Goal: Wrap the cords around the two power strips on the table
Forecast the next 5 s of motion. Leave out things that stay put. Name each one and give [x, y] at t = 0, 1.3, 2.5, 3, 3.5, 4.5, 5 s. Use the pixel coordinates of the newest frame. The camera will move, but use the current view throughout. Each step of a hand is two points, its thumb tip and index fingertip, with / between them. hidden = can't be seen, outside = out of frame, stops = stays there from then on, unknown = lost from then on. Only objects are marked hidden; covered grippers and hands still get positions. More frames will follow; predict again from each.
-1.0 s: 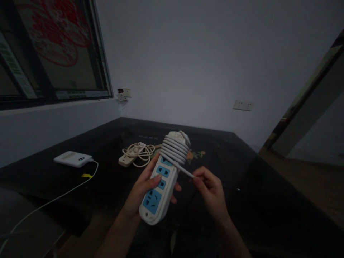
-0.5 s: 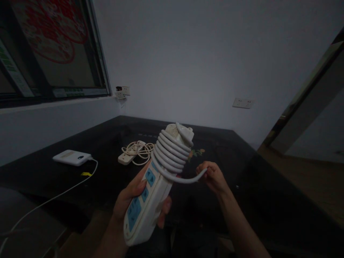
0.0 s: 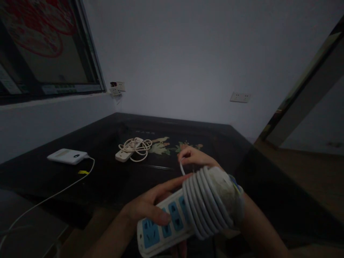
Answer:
white power strip with blue sockets: [189, 211] [173, 178] [172, 179] [176, 187] [179, 195] [174, 194] [171, 191]
left hand: [168, 223]/[190, 178] [175, 181]/[169, 164] [169, 181]/[172, 177] [167, 189]/[178, 191] [173, 192]/[182, 207] [174, 202]/[173, 186] [167, 202]/[166, 189]
right hand: [179, 166]/[180, 164] [187, 166]/[182, 166] [186, 179]/[184, 180] [183, 189]/[187, 183] [184, 207]/[182, 182] [185, 189]/[190, 182] [185, 194]/[189, 188]

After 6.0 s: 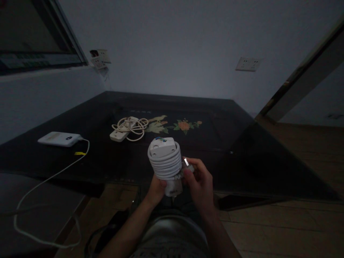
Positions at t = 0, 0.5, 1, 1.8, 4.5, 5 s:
white power strip with blue sockets: [167, 166] [171, 165] [167, 165] [164, 167] [164, 175] [164, 173]
left hand: [165, 181]/[168, 166] [166, 170]/[170, 163] [169, 167]/[168, 159] [169, 168]/[166, 162] [159, 182]/[166, 169] [160, 172]/[168, 158]
right hand: [182, 169]/[183, 162] [185, 165]/[184, 161] [179, 165]/[180, 158] [178, 168]/[178, 159] [175, 199]/[172, 171] [168, 185]/[174, 167]

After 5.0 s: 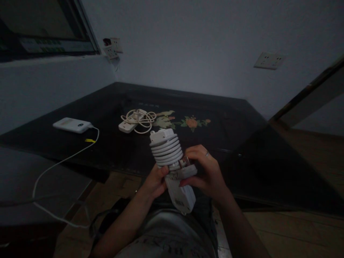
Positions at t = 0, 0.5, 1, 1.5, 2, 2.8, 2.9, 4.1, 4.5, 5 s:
white power strip with blue sockets: [173, 168] [173, 168] [174, 171] [174, 171] [176, 173] [179, 178] [179, 178] [176, 173] [173, 164] [171, 165]
left hand: [168, 167]/[176, 154] [168, 164]/[175, 149] [171, 171]/[176, 157] [172, 172]/[177, 156] [172, 169]/[180, 151] [166, 173]/[183, 154] [167, 173]/[183, 155] [171, 172]/[182, 154] [178, 174]/[178, 156] [177, 181]/[177, 154]
right hand: [177, 181]/[183, 163] [177, 175]/[182, 165] [178, 185]/[185, 167] [181, 184]/[186, 168] [183, 185]/[189, 174] [180, 192]/[190, 171] [180, 193]/[190, 171] [185, 188]/[190, 177] [182, 181]/[189, 163] [186, 184]/[190, 167]

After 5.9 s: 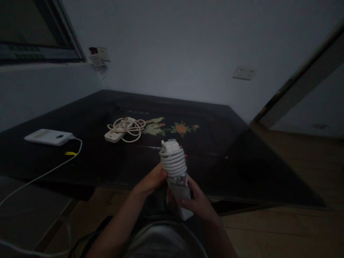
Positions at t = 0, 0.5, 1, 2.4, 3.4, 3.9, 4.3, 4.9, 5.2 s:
white power strip with blue sockets: [177, 176] [206, 137] [209, 137] [211, 142] stops
white power strip with cream cord: [120, 130] [120, 130] [120, 130] [120, 130] [123, 129] [146, 136] [169, 151] stops
left hand: [167, 171]/[180, 154] [201, 146]/[199, 136] [204, 148]/[205, 135] [184, 127]/[188, 117] [119, 123]/[118, 123] [143, 132]/[143, 128] [167, 153]/[167, 139] [166, 135]/[170, 134] [167, 136]/[170, 137]
right hand: [176, 201]/[173, 173] [204, 150]/[217, 135] [206, 146]/[218, 138] [215, 140]/[215, 132] [134, 135]/[136, 124] [158, 142]/[157, 133] [183, 143]/[184, 137] [185, 144]/[184, 142] [189, 141]/[187, 142]

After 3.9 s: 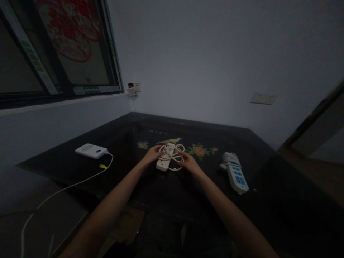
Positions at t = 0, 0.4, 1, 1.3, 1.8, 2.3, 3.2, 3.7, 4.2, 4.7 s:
white power strip with cream cord: [167, 156] [189, 174] [191, 177] [192, 177] [192, 177] [190, 176] [190, 178] [192, 178] stops
left hand: [164, 152]/[164, 148] [187, 176]/[187, 161] [188, 157]/[191, 157] [188, 159]/[191, 160] [189, 164]/[191, 157] [188, 163]/[185, 165] [185, 160]/[184, 163] [192, 171]/[196, 162] [193, 173]/[194, 165] [196, 184]/[198, 176]
right hand: [178, 164]/[177, 154] [203, 168]/[204, 161] [205, 169]/[204, 166] [210, 166]/[208, 167] [200, 177]/[197, 174] [191, 170]/[193, 168] [193, 170]/[194, 171] [194, 170]/[193, 170] [215, 196]/[211, 194] [215, 189]/[213, 185]

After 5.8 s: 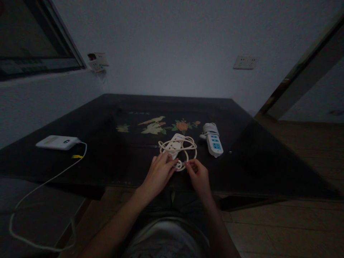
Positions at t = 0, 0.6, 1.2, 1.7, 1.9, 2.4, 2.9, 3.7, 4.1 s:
white power strip with cream cord: [173, 148] [172, 148] [171, 148] [171, 148] [171, 148] [171, 148] [173, 148] [173, 150] [170, 158]
left hand: [175, 168]/[179, 161] [182, 166]/[184, 160] [179, 170]/[178, 170] [179, 169]/[180, 168] [179, 169]/[181, 167] [179, 168]/[180, 168] [174, 165]/[178, 163] [167, 159]/[168, 149] [161, 169]/[161, 157]
right hand: [186, 163]/[186, 167] [189, 162]/[186, 165] [189, 167]/[186, 162] [189, 168]/[184, 159] [189, 168]/[182, 161] [195, 172]/[186, 160] [202, 169]/[204, 160] [202, 167]/[206, 159] [197, 172]/[200, 163]

